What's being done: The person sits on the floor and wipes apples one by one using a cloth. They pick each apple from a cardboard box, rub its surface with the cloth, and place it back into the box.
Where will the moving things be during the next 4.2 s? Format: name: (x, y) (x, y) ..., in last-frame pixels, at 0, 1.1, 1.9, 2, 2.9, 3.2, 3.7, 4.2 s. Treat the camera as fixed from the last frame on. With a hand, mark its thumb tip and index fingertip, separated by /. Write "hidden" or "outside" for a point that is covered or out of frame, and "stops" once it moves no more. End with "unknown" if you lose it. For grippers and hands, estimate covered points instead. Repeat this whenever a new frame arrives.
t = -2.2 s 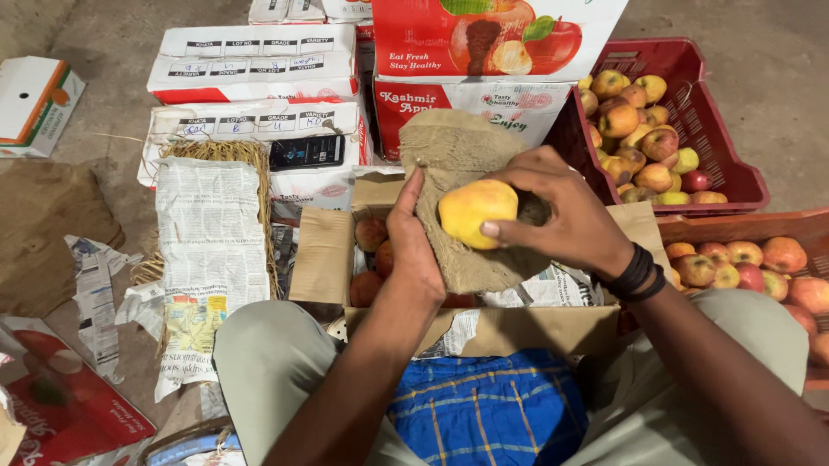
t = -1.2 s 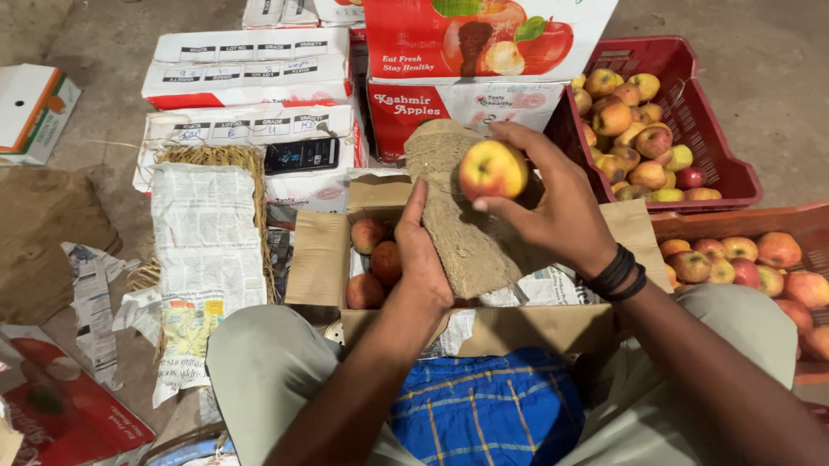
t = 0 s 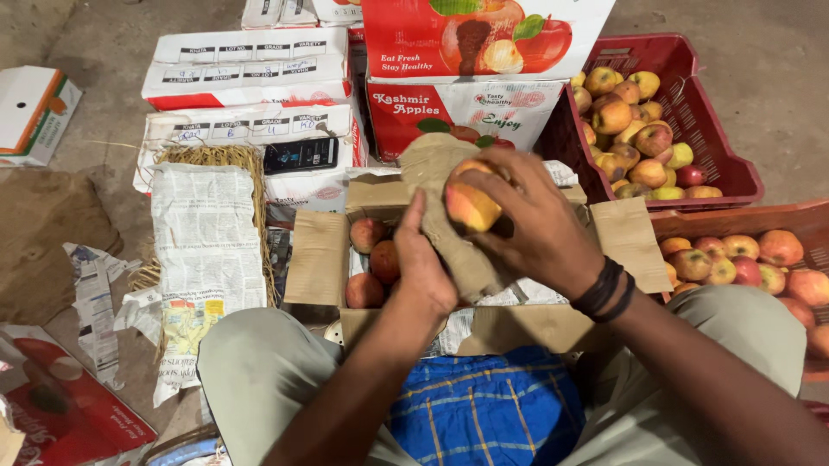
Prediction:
brown burlap cloth: (453, 217) (455, 214) (467, 210) (460, 203) (497, 236) (491, 216) (480, 210) (486, 241)
yellow-red apple: (474, 197) (481, 177) (479, 213) (474, 224) (499, 191) (493, 223) (482, 223) (489, 210)
left hand: (418, 189)/(469, 180) (422, 187)/(463, 182) (423, 181)/(468, 179) (412, 179)/(458, 174) (443, 192)/(487, 189) (438, 184)/(485, 182) (429, 182)/(475, 180) (441, 183)/(488, 188)
right hand: (468, 237)/(461, 173) (466, 213)/(476, 147) (465, 252)/(475, 172) (474, 261)/(470, 178) (487, 231)/(478, 157) (486, 260)/(473, 186) (482, 261)/(459, 178) (494, 245)/(470, 167)

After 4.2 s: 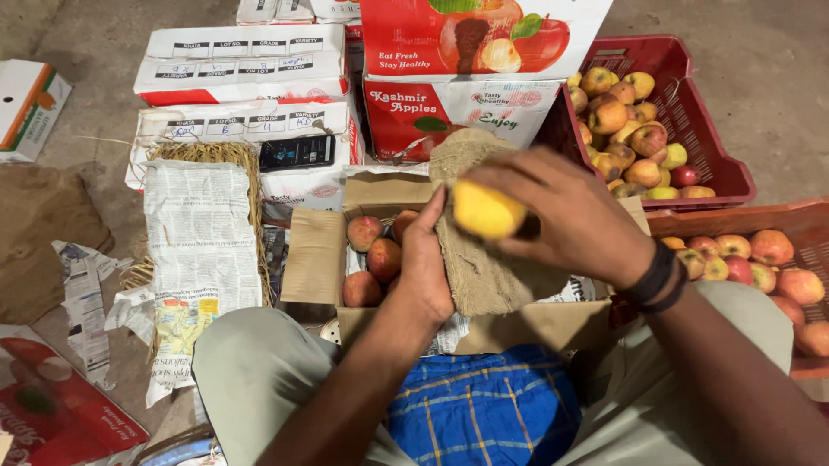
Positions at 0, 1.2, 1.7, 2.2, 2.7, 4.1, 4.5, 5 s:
brown burlap cloth: (486, 239) (473, 220) (471, 213) (471, 218) (471, 204) (467, 193) (462, 180) (467, 182)
yellow-red apple: (490, 208) (498, 185) (496, 220) (484, 196) (464, 228) (493, 156) (480, 212) (475, 196)
left hand: (441, 182)/(487, 186) (430, 183)/(480, 182) (427, 184)/(478, 183) (424, 181)/(476, 179) (415, 178)/(463, 177) (416, 165)/(463, 162) stops
right hand: (494, 243)/(471, 165) (462, 211)/(497, 151) (498, 248)/(490, 176) (476, 241)/(488, 156) (473, 269)/(463, 186) (489, 197)/(478, 135) (479, 246)/(458, 179) (476, 233)/(468, 159)

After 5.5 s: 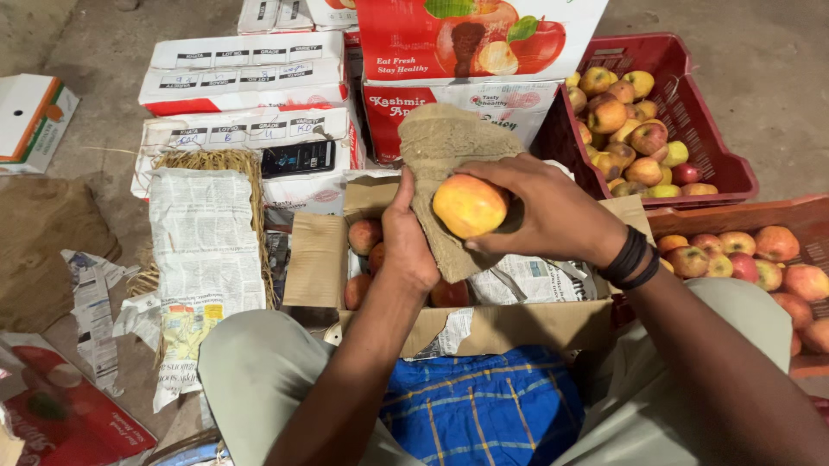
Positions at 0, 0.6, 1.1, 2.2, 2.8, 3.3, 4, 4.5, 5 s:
brown burlap cloth: (456, 184) (446, 170) (412, 158) (404, 158) (416, 157) (408, 171) (439, 195) (451, 201) (460, 198)
yellow-red apple: (470, 206) (504, 248) hidden hidden hidden hidden hidden hidden hidden
yellow-red apple with sticker: hidden hidden (459, 234) (459, 234) (499, 190) (547, 139) (453, 186) (450, 189) (447, 214)
left hand: (404, 170)/(451, 163) (382, 162)/(430, 153) (345, 149)/(392, 127) (337, 155)/(383, 134) (347, 154)/(389, 133) (347, 167)/(388, 143) (404, 176)/(447, 164) (399, 182)/(441, 167) (400, 181)/(442, 170)
right hand: (477, 245)/(461, 171) (513, 279)/(497, 210) (760, 339)/(781, 327) (742, 184)/(752, 190) (434, 233)/(416, 211) (574, 154)/(544, 113) (448, 224)/(461, 150) (465, 208)/(472, 136) (469, 216)/(449, 166)

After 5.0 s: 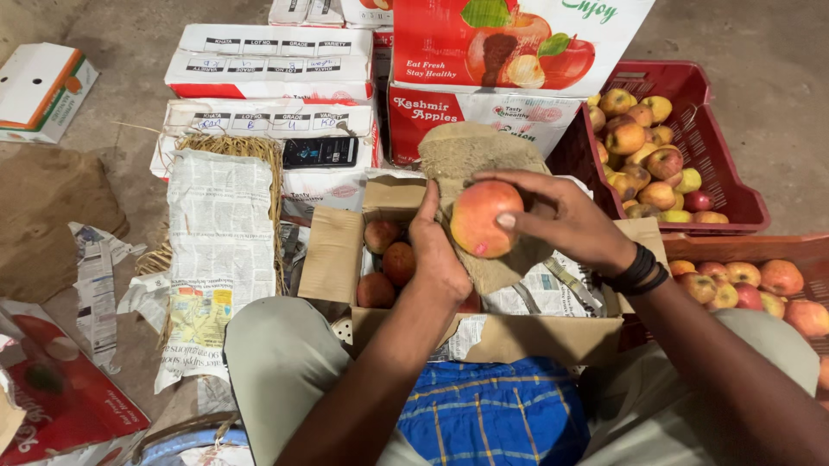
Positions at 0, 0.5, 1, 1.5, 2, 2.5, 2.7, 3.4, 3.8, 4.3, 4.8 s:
brown burlap cloth: (486, 205) (483, 208) (467, 213) (470, 211) (460, 189) (480, 207) (469, 195) (489, 203) (488, 197) (481, 202) (497, 219)
yellow-red apple with sticker: (486, 219) (492, 201) (490, 192) (496, 201) (481, 222) (493, 183) (493, 195) (529, 162) (502, 222) (505, 206) (527, 207)
left hand: (428, 183)/(470, 175) (433, 180)/(478, 173) (430, 186)/(471, 179) (426, 191)/(466, 180) (407, 179)/(445, 168) (429, 179)/(480, 176) (424, 178)/(473, 170) (448, 177)/(495, 171) (439, 177)/(482, 173) (449, 176)/(486, 173) (457, 183)/(503, 186)
right hand: (502, 223)/(484, 172) (498, 222)/(495, 169) (482, 231)/(491, 159) (497, 238)/(497, 171) (489, 257)/(492, 181) (500, 226)/(507, 149) (498, 234)/(493, 165) (507, 205)/(523, 124) (499, 268)/(484, 185) (503, 247)/(504, 162) (520, 249)/(505, 166)

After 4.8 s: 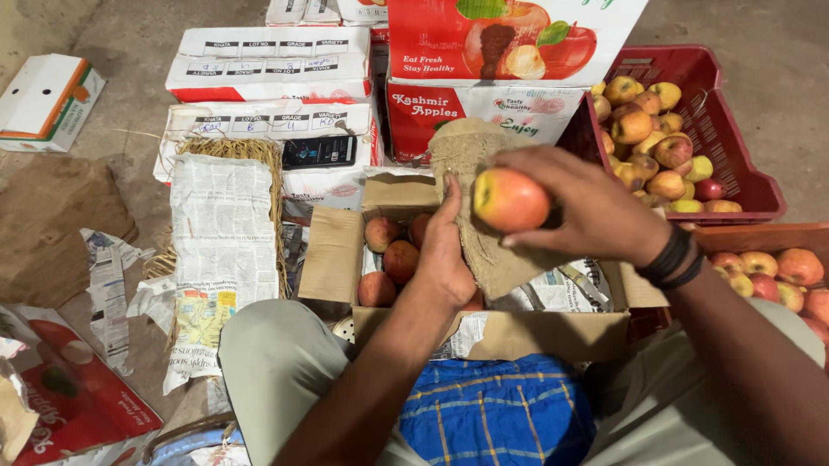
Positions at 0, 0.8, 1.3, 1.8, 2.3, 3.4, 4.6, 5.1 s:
brown burlap cloth: (490, 214) (490, 216) (484, 214) (481, 219) (479, 210) (495, 221) (492, 212) (506, 219)
yellow-red apple with sticker: (510, 201) (499, 197) (489, 182) (508, 181) (504, 173) (504, 172) (505, 153) (507, 156)
right hand: (510, 243)/(491, 159) (500, 229)/(490, 155) (496, 219)/(486, 146) (488, 220)/(501, 143) (480, 208)/(495, 136) (502, 206)/(514, 130) (491, 200)/(515, 114) (507, 202)/(503, 118)

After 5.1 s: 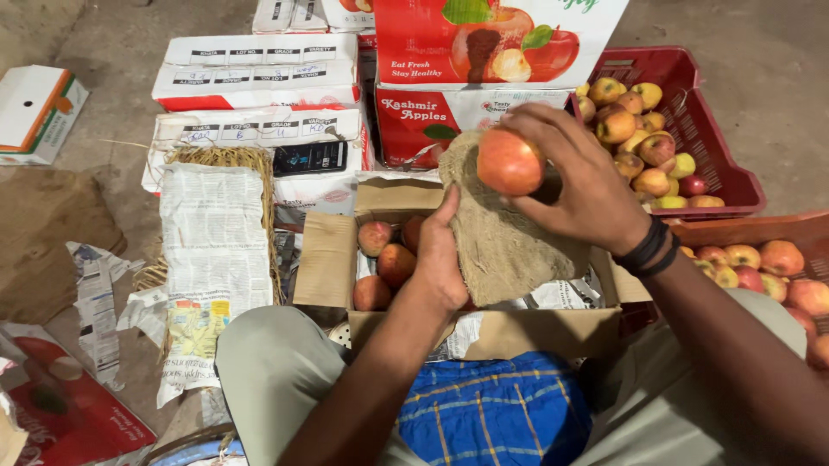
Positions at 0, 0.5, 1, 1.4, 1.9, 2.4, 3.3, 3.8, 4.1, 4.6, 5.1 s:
yellow-red apple with sticker: (510, 160) (514, 173) (521, 170) (515, 204) (523, 180) (513, 191) (502, 250) (518, 236) (515, 226) (517, 214) (508, 217)
left hand: (455, 184)/(503, 186) (458, 180)/(506, 185) (465, 185)/(515, 190) (465, 182)/(516, 193) (460, 178)/(509, 181) (460, 185)/(513, 190) (452, 187)/(509, 201) (465, 194)/(522, 201) (462, 194)/(517, 205) (458, 191)/(510, 194) (457, 190)/(506, 197)
right hand: (510, 205)/(506, 123) (512, 224)/(504, 142) (517, 220)/(510, 132) (510, 243)/(506, 159) (514, 222)/(520, 139) (523, 232)/(522, 155) (516, 290)/(479, 214) (528, 273)/(504, 199) (515, 269)/(512, 181) (511, 264)/(501, 177) (506, 266)/(499, 177)

